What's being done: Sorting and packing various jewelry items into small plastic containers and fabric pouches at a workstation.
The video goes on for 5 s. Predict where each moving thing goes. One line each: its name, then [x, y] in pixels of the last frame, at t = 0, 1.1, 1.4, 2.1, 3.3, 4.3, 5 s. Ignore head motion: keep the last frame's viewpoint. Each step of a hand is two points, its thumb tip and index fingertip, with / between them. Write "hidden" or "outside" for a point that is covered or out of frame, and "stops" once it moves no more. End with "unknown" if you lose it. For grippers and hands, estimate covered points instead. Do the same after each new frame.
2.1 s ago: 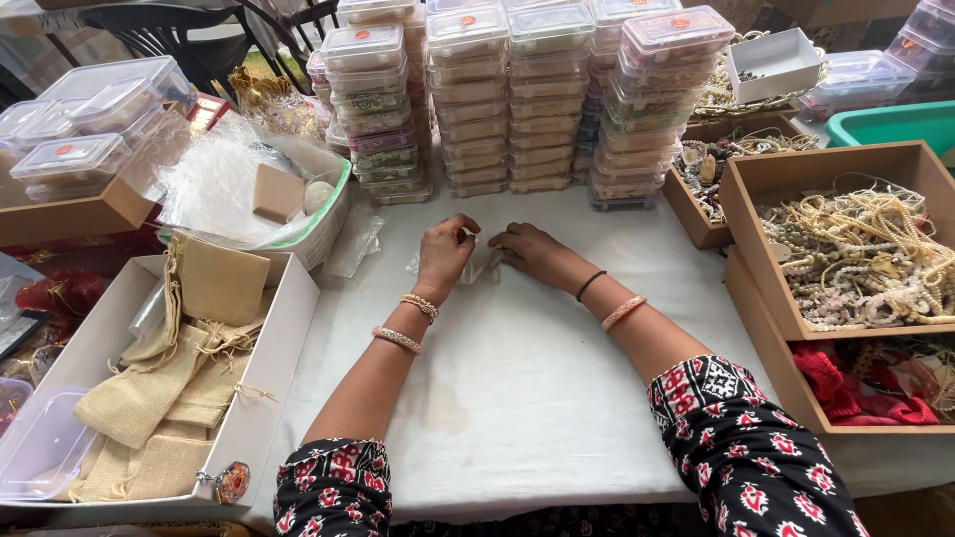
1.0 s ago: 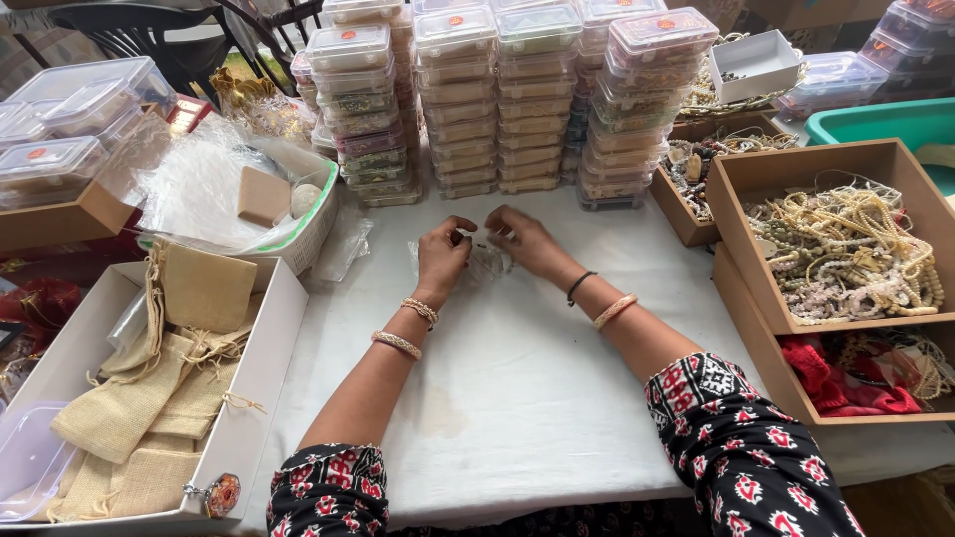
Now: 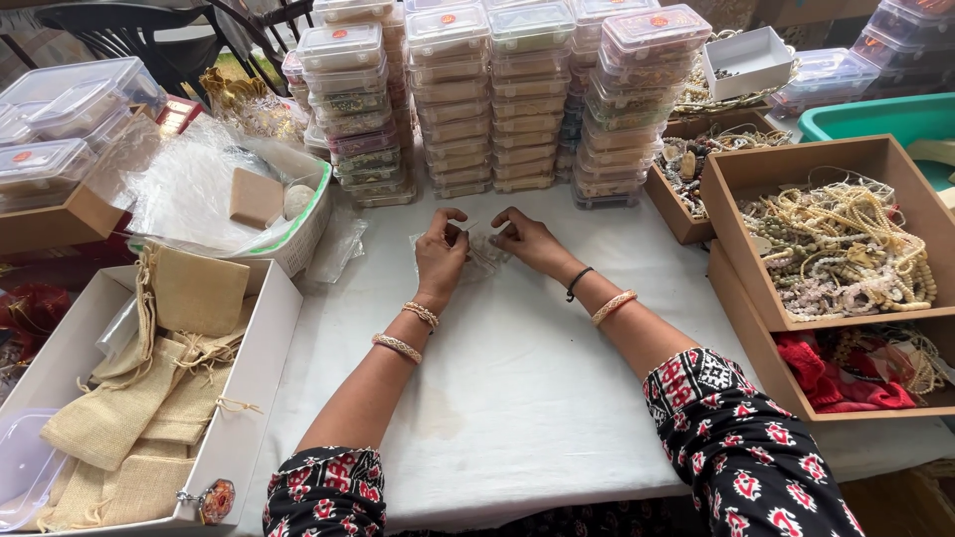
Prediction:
small clear plastic zip bag with jewelry: [480, 251] [483, 241] [483, 241] [479, 224] [487, 226] [494, 242] [494, 232]
right hand: [495, 239]/[496, 225] [502, 231]/[492, 223] [505, 208]/[500, 195] [497, 218]/[502, 191] [515, 215]/[520, 203] [509, 231]/[509, 227] [512, 213]/[509, 214]

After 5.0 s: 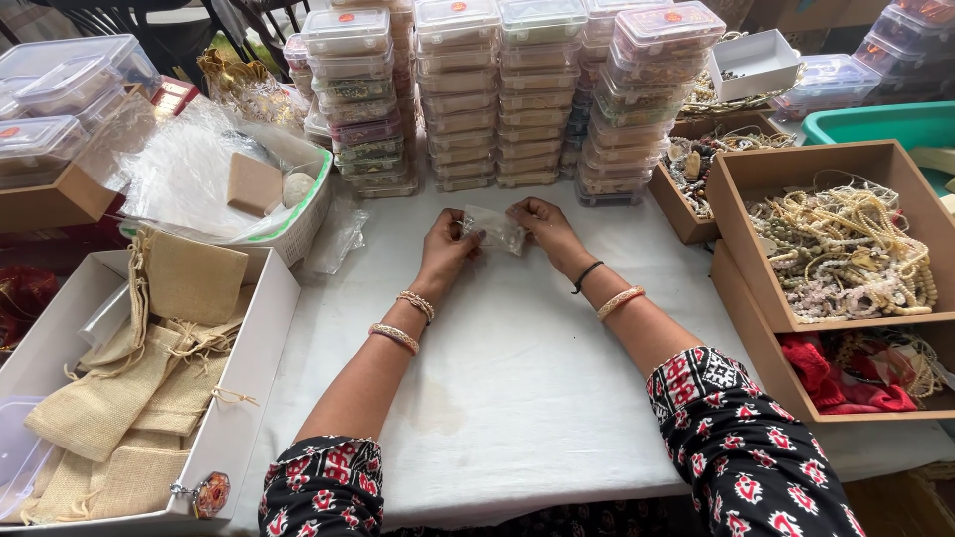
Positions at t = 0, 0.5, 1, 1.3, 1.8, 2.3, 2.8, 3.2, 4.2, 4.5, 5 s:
small clear plastic zip bag with jewelry: [492, 230] [490, 236] [496, 233] [500, 239] [493, 245] [483, 244] [476, 241] [474, 238] [478, 238] [478, 239] [490, 226]
small beige jute drawstring pouch: hidden hidden hidden hidden hidden hidden hidden [122, 396] [139, 325] [156, 272] [349, 203]
left hand: [482, 230]/[471, 219] [480, 242]/[458, 209] [482, 242]/[476, 240] [488, 247]/[482, 241] [487, 254]/[480, 247] [466, 255]/[460, 240] [281, 241]/[267, 225] [141, 392]/[121, 367] [108, 289]/[89, 291] [170, 235]/[144, 236] [401, 184]/[407, 177]
right hand: [511, 211]/[508, 212] [510, 228]/[504, 212] [508, 238]/[502, 221] [507, 239]/[505, 224] [504, 241]/[501, 228] [500, 248]/[496, 231] [500, 245]/[495, 228] [498, 242]/[492, 226] [501, 242]/[496, 226] [503, 242]/[499, 227] [503, 247]/[500, 217]

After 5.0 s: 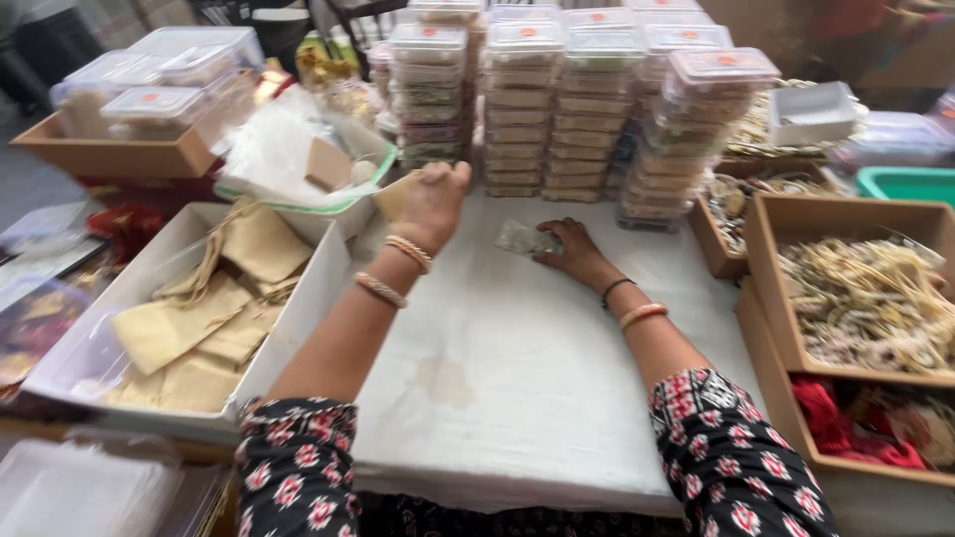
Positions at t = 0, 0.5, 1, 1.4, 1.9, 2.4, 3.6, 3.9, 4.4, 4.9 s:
small clear plastic zip bag with jewelry: [525, 239] [521, 241] [530, 239] [534, 238] [539, 236] [545, 233] [554, 243] [554, 250] [559, 229] [559, 228]
small beige jute drawstring pouch: [398, 195] [411, 159] [428, 111] [523, 233] [528, 247] [533, 248] [521, 252] [522, 251] [508, 233] [515, 249]
left hand: [448, 186]/[454, 180] [294, 177]/[288, 161] [395, 133]/[420, 112] [525, 231]/[515, 225] [522, 232]/[517, 230] [522, 259]/[528, 244] [518, 249]/[519, 239] [523, 254]/[528, 243] [533, 255]/[533, 249] [539, 255]/[541, 245]
right hand: [534, 260]/[536, 231] [530, 258]/[535, 233] [539, 258]/[546, 233] [549, 244]/[558, 212] [532, 242]/[544, 226] [548, 234]/[554, 229] [561, 243]/[547, 221] [568, 250]/[547, 241] [563, 235]/[560, 213] [552, 243]/[553, 215]

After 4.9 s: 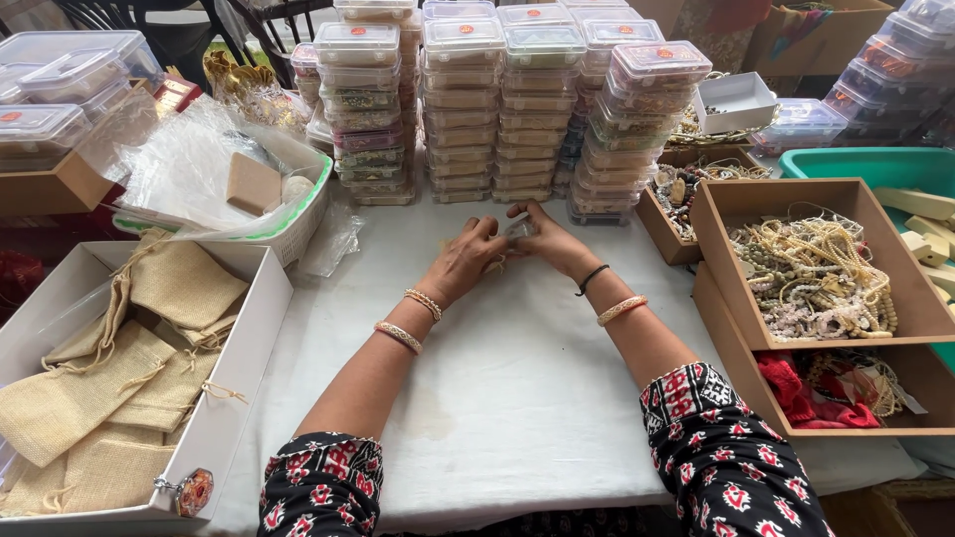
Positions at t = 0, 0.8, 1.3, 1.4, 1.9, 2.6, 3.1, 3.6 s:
small clear plastic zip bag with jewelry: [516, 230] [499, 232] [502, 229] [503, 226] [506, 224] [497, 212] [500, 205] [507, 217]
left hand: [500, 259]/[502, 250] [476, 242]/[481, 227] [477, 239]/[480, 228] [482, 236]/[486, 223] [498, 245]/[492, 232] [483, 212]/[475, 203] [476, 220]/[474, 215] [487, 222]/[482, 217]
right hand: [511, 245]/[507, 216] [500, 241]/[499, 218] [503, 232]/[504, 209] [500, 233]/[501, 212] [507, 228]/[515, 212] [495, 227]/[494, 200] [508, 221]/[507, 193] [507, 224]/[505, 202]

